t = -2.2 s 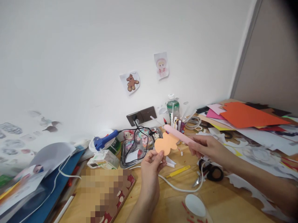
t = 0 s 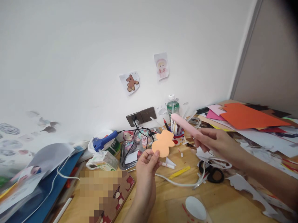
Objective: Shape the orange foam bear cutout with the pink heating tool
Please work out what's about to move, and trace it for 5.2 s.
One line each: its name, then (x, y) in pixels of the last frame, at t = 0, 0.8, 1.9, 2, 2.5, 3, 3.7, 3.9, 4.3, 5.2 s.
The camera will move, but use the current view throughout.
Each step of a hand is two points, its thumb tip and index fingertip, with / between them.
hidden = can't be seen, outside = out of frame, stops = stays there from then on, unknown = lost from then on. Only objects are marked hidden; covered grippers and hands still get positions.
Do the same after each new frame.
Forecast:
orange foam bear cutout: (163, 143) (163, 145) (156, 146) (159, 147) (164, 156) (160, 151) (161, 145) (167, 147) (168, 146) (169, 151)
pink heating tool: (189, 128) (186, 137) (185, 136) (180, 149) (178, 151) (177, 153) (183, 141) (180, 151) stops
left hand: (161, 152)/(157, 153) (158, 151)/(155, 152) (158, 151)/(157, 149) (158, 152)/(159, 151) (171, 158)/(169, 155) (162, 153)/(161, 151) (160, 153)/(157, 152) (165, 155)/(163, 156) (167, 156)/(164, 160) (169, 156)/(166, 153)
right hand: (196, 135)/(198, 146) (192, 142)/(193, 148) (191, 144)/(196, 154) (190, 153)/(190, 157) (185, 157)/(186, 163) (185, 158)/(187, 164) (190, 147)/(193, 156) (186, 157)/(187, 163) (188, 153)/(189, 159) (188, 156)/(192, 161)

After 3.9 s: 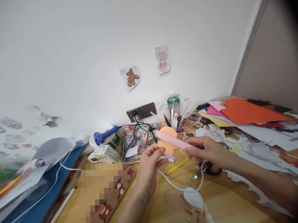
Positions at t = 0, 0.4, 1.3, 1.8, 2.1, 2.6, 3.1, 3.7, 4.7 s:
pink heating tool: (179, 144) (181, 140) (180, 142) (185, 129) (179, 144) (180, 145) (178, 146) (182, 139) (181, 140)
left hand: (165, 147)/(163, 148) (167, 148)/(164, 152) (169, 149)/(166, 146) (161, 146)/(160, 148) (161, 147)/(159, 147) (170, 152)/(167, 152) (166, 149)/(162, 150) (167, 151)/(167, 148) (166, 149)/(165, 146)
right hand: (186, 148)/(186, 155) (188, 145)/(189, 152) (187, 148)/(191, 153) (191, 136)/(194, 147) (188, 151)/(184, 152) (186, 150)/(185, 155) (186, 152)/(181, 152) (189, 145)/(188, 151) (188, 147)/(189, 153)

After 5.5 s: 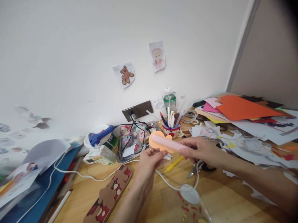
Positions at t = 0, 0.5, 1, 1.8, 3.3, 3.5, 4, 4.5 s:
orange foam bear cutout: (162, 142) (155, 138) (166, 142) (165, 147) (159, 139) (154, 139) (156, 137) (163, 141)
pink heating tool: (174, 145) (180, 131) (175, 143) (175, 141) (178, 134) (182, 128) (178, 135) (175, 144)
left hand: (168, 151)/(165, 150) (152, 144)/(152, 143) (165, 150)/(163, 149) (157, 145)/(158, 144) (161, 149)/(159, 150) (155, 147)/(154, 146) (154, 145)/(152, 145) (165, 150)/(164, 150)
right hand: (181, 151)/(181, 155) (185, 138)/(187, 146) (182, 148)/(181, 152) (182, 149)/(181, 151) (184, 140)/(186, 149) (188, 134)/(190, 144) (183, 142)/(186, 149) (181, 151)/(179, 153)

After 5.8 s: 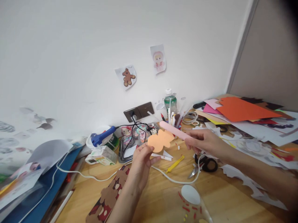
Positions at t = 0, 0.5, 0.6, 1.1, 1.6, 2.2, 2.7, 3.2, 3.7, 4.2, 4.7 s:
orange foam bear cutout: (160, 141) (163, 143) (162, 143) (160, 143) (167, 148) (164, 145) (168, 143) (169, 170) (164, 164) (164, 167) (165, 165)
pink heating tool: (179, 133) (176, 143) (176, 144) (177, 139) (176, 142) (175, 146) (179, 136) (191, 133) (187, 152) (185, 162) (182, 172)
left hand: (155, 146)/(155, 144) (158, 144)/(156, 144) (163, 147)/(161, 145) (159, 146)/(157, 146) (170, 152)/(167, 152) (164, 148)/(164, 150) (169, 152)/(168, 154) (171, 183)/(164, 181) (164, 177)/(161, 172) (165, 178)/(162, 175) (166, 181)/(166, 177)
right hand: (186, 139)/(189, 147) (183, 149)/(183, 154) (182, 149)/(181, 154) (184, 145)/(183, 148) (182, 148)/(180, 150) (182, 150)/(181, 153) (184, 143)/(188, 150) (201, 143)/(196, 148) (197, 166)/(189, 151) (198, 173)/(186, 161) (193, 183)/(183, 166)

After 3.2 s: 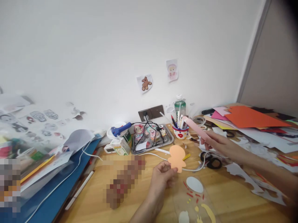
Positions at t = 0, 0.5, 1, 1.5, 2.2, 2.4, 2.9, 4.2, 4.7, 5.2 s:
pink heating tool: (197, 129) (193, 146) (191, 152) (188, 161) (186, 164) (186, 166) (188, 161) (195, 143) (188, 163) (196, 143)
left hand: (178, 167)/(172, 167) (173, 164)/(169, 162) (173, 165)/(170, 164) (174, 167)/(173, 166) (178, 169)/(177, 170) stops
right hand: (205, 137)/(201, 142) (201, 156)/(195, 146) (201, 159)/(192, 152) (197, 170)/(189, 158) (196, 172)/(190, 167) (196, 174)/(190, 167) (198, 167)/(193, 164) (203, 151)/(198, 150) (198, 169)/(192, 166) (204, 151)/(200, 151)

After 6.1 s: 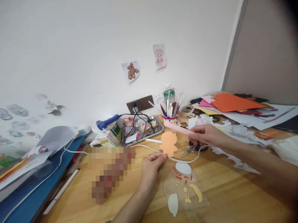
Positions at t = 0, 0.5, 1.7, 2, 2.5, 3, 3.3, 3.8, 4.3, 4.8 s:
orange foam bear cutout: (169, 144) (170, 146) (166, 146) (164, 147) (162, 147) (157, 149) (165, 150) stops
pink heating tool: (182, 130) (178, 145) (178, 144) (179, 137) (177, 144) (180, 133) (176, 146) (177, 142) (175, 149) (183, 128)
left hand: (167, 154)/(167, 155) (167, 155)/(165, 157) (162, 152)/(161, 152) (164, 154)/(162, 152) (163, 153)/(162, 150) (160, 153)/(159, 149) (162, 153)/(161, 153) (166, 154)/(164, 154) stops
right hand: (189, 134)/(189, 139) (187, 151)/(182, 149) (187, 149)/(184, 151) (186, 142)/(187, 146) (185, 149)/(182, 151) (186, 138)/(188, 145) (185, 151)/(181, 151) (185, 148)/(182, 149) (185, 155)/(180, 153) (189, 133)/(188, 137)

